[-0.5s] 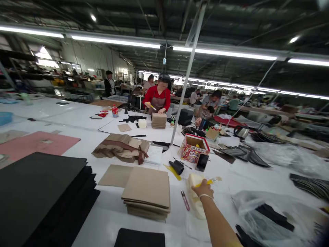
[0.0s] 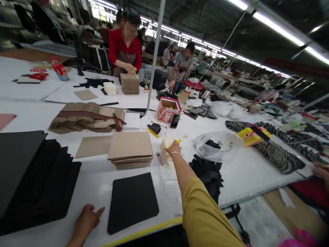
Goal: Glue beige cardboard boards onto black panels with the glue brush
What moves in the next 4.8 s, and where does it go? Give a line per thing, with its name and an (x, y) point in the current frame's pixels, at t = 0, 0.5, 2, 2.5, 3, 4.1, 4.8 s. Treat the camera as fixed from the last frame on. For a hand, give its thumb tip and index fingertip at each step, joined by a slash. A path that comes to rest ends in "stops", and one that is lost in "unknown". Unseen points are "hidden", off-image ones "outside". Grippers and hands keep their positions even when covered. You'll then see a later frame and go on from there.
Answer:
yellow-handled glue brush: (177, 142) (180, 143) (183, 165) (183, 167) (150, 139) (150, 132) (174, 156)
right hand: (165, 149)/(174, 142) (166, 151)/(176, 142) (178, 164)/(177, 165) (181, 165)/(179, 166) (148, 137)/(148, 139) (149, 133)/(148, 133) (170, 154)/(168, 150)

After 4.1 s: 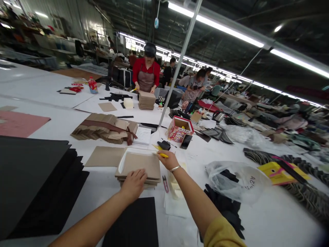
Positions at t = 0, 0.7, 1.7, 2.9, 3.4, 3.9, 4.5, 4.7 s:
yellow-handled glue brush: (161, 154) (185, 190) (167, 237) (156, 222) (154, 221) (155, 216) (156, 224) (157, 223)
beige cardboard board: (139, 165) (138, 164) (134, 241) (131, 225) stops
left hand: (144, 185)/(147, 176) (137, 176)/(141, 177) (109, 241)/(109, 245) (109, 226)/(109, 229) (109, 226)/(109, 229) (107, 221)/(105, 220) (113, 217)/(113, 210) (112, 216)/(114, 210)
right hand: (159, 155)/(158, 155) (181, 186)/(178, 180) (161, 237)/(161, 239) (155, 221)/(153, 220) (154, 220)/(153, 219) (153, 220)/(152, 217) (153, 224)/(154, 220) (153, 224)/(153, 220)

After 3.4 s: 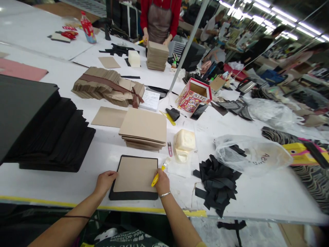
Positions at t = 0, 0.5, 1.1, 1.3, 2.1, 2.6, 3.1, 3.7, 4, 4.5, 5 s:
yellow-handled glue brush: (158, 175) (160, 172) (160, 177) (160, 177) (171, 168) (186, 157) (230, 209) (178, 185) (137, 162) (167, 167) (136, 165)
left hand: (119, 172)/(119, 174) (117, 169)/(116, 168) (122, 167)/(122, 162) (121, 166)/(123, 162) (98, 183)/(104, 185) (11, 217)/(10, 217) (134, 191)/(140, 182) stops

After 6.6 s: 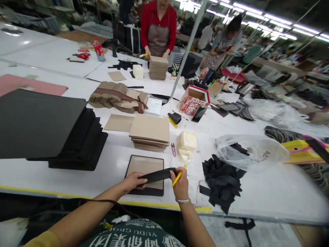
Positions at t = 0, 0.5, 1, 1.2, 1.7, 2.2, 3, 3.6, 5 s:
yellow-handled glue brush: (179, 175) (165, 164) (164, 161) (165, 160) (165, 160) (155, 168) (140, 166) (133, 164) hidden
black fabric strip: (157, 176) (146, 161) (146, 158) (146, 158) (147, 158) (148, 160) (148, 160) (148, 160) hidden
black panel: (36, 123) (36, 123) (36, 123) (36, 123) (36, 123) (36, 123) (28, 122) (71, 145) (144, 170)
left hand: (149, 180)/(147, 181) (134, 160)/(132, 164) (134, 158)/(131, 162) (134, 158)/(131, 163) (134, 158)/(131, 162) (141, 173)/(143, 161) outside (28, 173)/(32, 177) (143, 156)/(146, 150)
right hand: (171, 172)/(175, 170) (160, 162)/(162, 161) (160, 160)/(162, 160) (160, 160)/(162, 159) (161, 160)/(162, 158) (156, 168)/(154, 164) (124, 174)/(123, 169) (122, 167)/(124, 165) unknown

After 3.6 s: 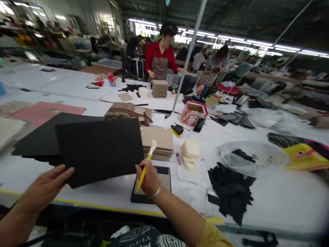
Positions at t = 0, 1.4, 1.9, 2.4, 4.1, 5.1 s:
yellow-handled glue brush: (146, 165) hidden (153, 126) (179, 127) (173, 135) (184, 188)
beige cardboard board: (157, 138) (157, 138) (157, 138) (157, 138) (152, 138) (156, 181)
black panel: (100, 151) (154, 177) stops
left hand: (77, 169)/(75, 174) (152, 162)/(155, 156) (165, 161)/(165, 146) (163, 154)/(165, 148) (161, 147)/(162, 147) (136, 180)/(137, 181)

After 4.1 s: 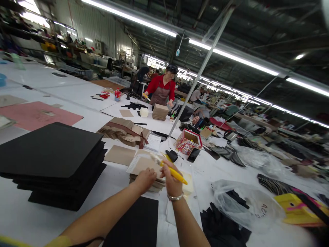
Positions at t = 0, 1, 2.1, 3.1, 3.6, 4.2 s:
yellow-handled glue brush: (170, 169) (172, 237) (161, 219) (160, 219) (159, 221) (159, 212)
beige cardboard board: (145, 165) (139, 223) (135, 214) stops
left hand: (153, 177)/(155, 178) (115, 219)/(116, 219) (119, 213)/(113, 222) (117, 213)/(113, 221) (117, 214)/(112, 223) (128, 214)/(130, 199)
right hand: (166, 166)/(163, 162) (162, 235)/(166, 236) (157, 220)/(158, 221) (156, 220)/(156, 219) (156, 221)/(156, 220) (154, 215)/(154, 210)

